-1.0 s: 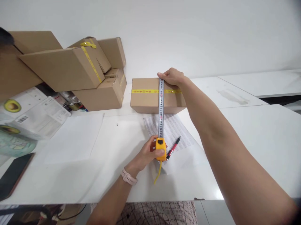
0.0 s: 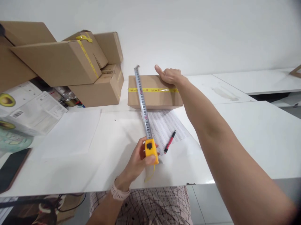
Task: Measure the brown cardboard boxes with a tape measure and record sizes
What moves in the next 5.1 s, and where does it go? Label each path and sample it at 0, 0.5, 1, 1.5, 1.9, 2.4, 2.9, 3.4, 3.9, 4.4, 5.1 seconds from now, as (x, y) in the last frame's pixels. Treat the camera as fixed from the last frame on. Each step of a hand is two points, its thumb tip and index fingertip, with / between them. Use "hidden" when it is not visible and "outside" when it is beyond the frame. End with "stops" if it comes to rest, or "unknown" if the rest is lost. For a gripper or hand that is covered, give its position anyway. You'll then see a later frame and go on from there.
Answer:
brown cardboard box with yellow tape stripe: (155, 92) (155, 110) (152, 112) stops
yellow tape measure: (151, 151) (149, 203) (146, 207) (143, 217) outside (137, 212) (127, 153) (127, 150) stops
red and black pen: (170, 141) (170, 141) (160, 148) (159, 147) (250, 158) (191, 186) (196, 144) (201, 146) (202, 149) stops
printed paper record sheets: (167, 128) (167, 128) (167, 128) (167, 128) (167, 128) (167, 128) (167, 128) (168, 143) (167, 143) stops
left hand: (157, 156)/(152, 141) (156, 207)/(154, 174) (158, 206)/(156, 175) (156, 208)/(153, 176) outside/(167, 215) (151, 206)/(144, 164) (136, 149)/(135, 136) (155, 159)/(155, 160) (154, 158)/(154, 161) (148, 155)/(152, 161) (149, 158)/(153, 159)
right hand: (154, 68)/(160, 78) (157, 111)/(158, 104) (171, 147)/(162, 145) (168, 140)/(166, 142) (232, 123)/(214, 118) (182, 166)/(177, 163) (190, 142)/(190, 138) (196, 143)/(194, 139) (200, 148)/(194, 144) (197, 153)/(192, 146) (196, 152)/(193, 144)

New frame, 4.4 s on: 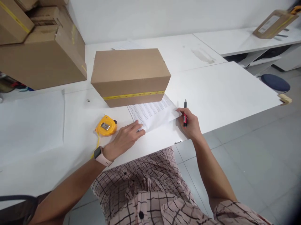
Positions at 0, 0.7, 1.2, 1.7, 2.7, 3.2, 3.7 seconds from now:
brown cardboard box with yellow tape stripe: (131, 77) (131, 77) (131, 77) (139, 58) (154, 78) (156, 72) (157, 74)
red and black pen: (185, 114) (187, 114) (190, 84) hidden hidden (191, 85) hidden
left hand: (136, 131)/(141, 134) (138, 133)/(142, 133) (97, 89)/(83, 75) (105, 69)/(110, 72) (121, 74)/(126, 79) (119, 73)/(126, 76) (121, 75)/(127, 77)
right hand: (181, 117)/(177, 112) (180, 117)/(178, 110) (184, 73)/(175, 76) unknown

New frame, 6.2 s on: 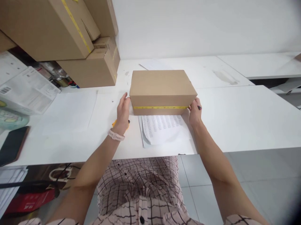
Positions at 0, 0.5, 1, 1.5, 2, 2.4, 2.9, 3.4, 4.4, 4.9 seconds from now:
red and black pen: (199, 108) (221, 106) (164, 135) (163, 132) (164, 136) (163, 136) (163, 136) (164, 136) stops
left hand: (130, 99)/(131, 96) (151, 156)/(152, 145) (154, 155)/(156, 146) (154, 157)/(156, 151) (154, 157)/(156, 151) (154, 157)/(157, 153) (154, 157)/(156, 151) (154, 156)/(155, 148) stops
right hand: (192, 98)/(188, 98) (228, 104)/(226, 95) (154, 131)/(154, 131) (155, 133)/(159, 139) (155, 135)/(160, 141) (154, 135)/(160, 141) (155, 136)/(160, 142) (155, 136)/(159, 141) stops

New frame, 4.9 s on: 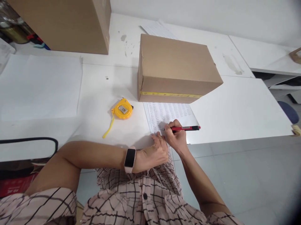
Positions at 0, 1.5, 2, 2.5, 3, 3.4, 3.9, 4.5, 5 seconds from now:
yellow tape measure: (123, 110) (125, 109) (124, 106) (162, 102) (159, 65) (95, 41) (111, 45) (152, 126) (195, 164)
red and black pen: (182, 128) (178, 121) stops
left hand: (163, 147)/(163, 138) (135, 122)/(131, 108) (131, 118)/(124, 103) (186, 118)/(176, 99) (183, 52)/(180, 59) (93, 17)/(100, 24) (113, 24)/(119, 32) (173, 136)/(169, 117) (236, 193)/(201, 144)
right hand: (166, 126)/(170, 131) (191, 120)/(188, 107) (195, 118)/(191, 110) (210, 86)/(183, 98) unknown

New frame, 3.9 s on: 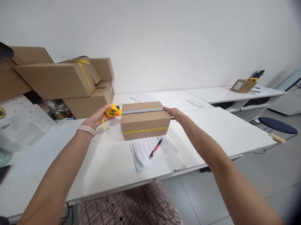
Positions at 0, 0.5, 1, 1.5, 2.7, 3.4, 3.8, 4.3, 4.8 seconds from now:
brown cardboard box with yellow tape stripe: (145, 121) (145, 121) (145, 121) (145, 121) (145, 111) (144, 109) (143, 109) (143, 112) (141, 121)
yellow tape measure: (113, 112) (135, 150) (163, 170) (152, 166) (149, 157) (156, 173) (156, 173) (141, 171) (142, 172)
left hand: (114, 106)/(117, 107) (137, 146)/(141, 141) (161, 163)/(162, 153) (151, 161)/(152, 152) (154, 160)/(150, 150) (161, 176)/(158, 164) (162, 177)/(157, 164) (146, 182)/(142, 160) (145, 181)/(143, 163)
right hand: (162, 108)/(164, 112) (159, 95)/(161, 99) (144, 101)/(149, 104) (155, 92)/(155, 97) (155, 91)/(156, 101) (150, 89)/(155, 100) (149, 92)/(154, 99) (151, 95)/(155, 102) (156, 111)/(156, 112)

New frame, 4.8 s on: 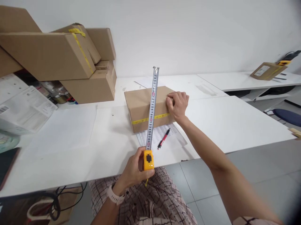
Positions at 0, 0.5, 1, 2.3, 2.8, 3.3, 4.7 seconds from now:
yellow tape measure: (149, 161) (149, 161) (149, 162) (148, 161) (137, 141) (141, 128) (137, 131)
red and black pen: (164, 139) (164, 139) (164, 139) (176, 133) (172, 135) (172, 134) (173, 138)
left hand: (153, 170)/(150, 153) (154, 173)/(151, 152) (153, 173)/(142, 139) (153, 173)/(145, 141) (143, 149)/(134, 126) (146, 139)/(146, 128) (171, 171)/(165, 153)
right hand: (166, 98)/(165, 98) (175, 54)/(166, 66) (163, 95)/(162, 99) (168, 131)/(167, 133) (161, 130)/(161, 137) (159, 131)/(160, 136) (160, 140)/(164, 143)

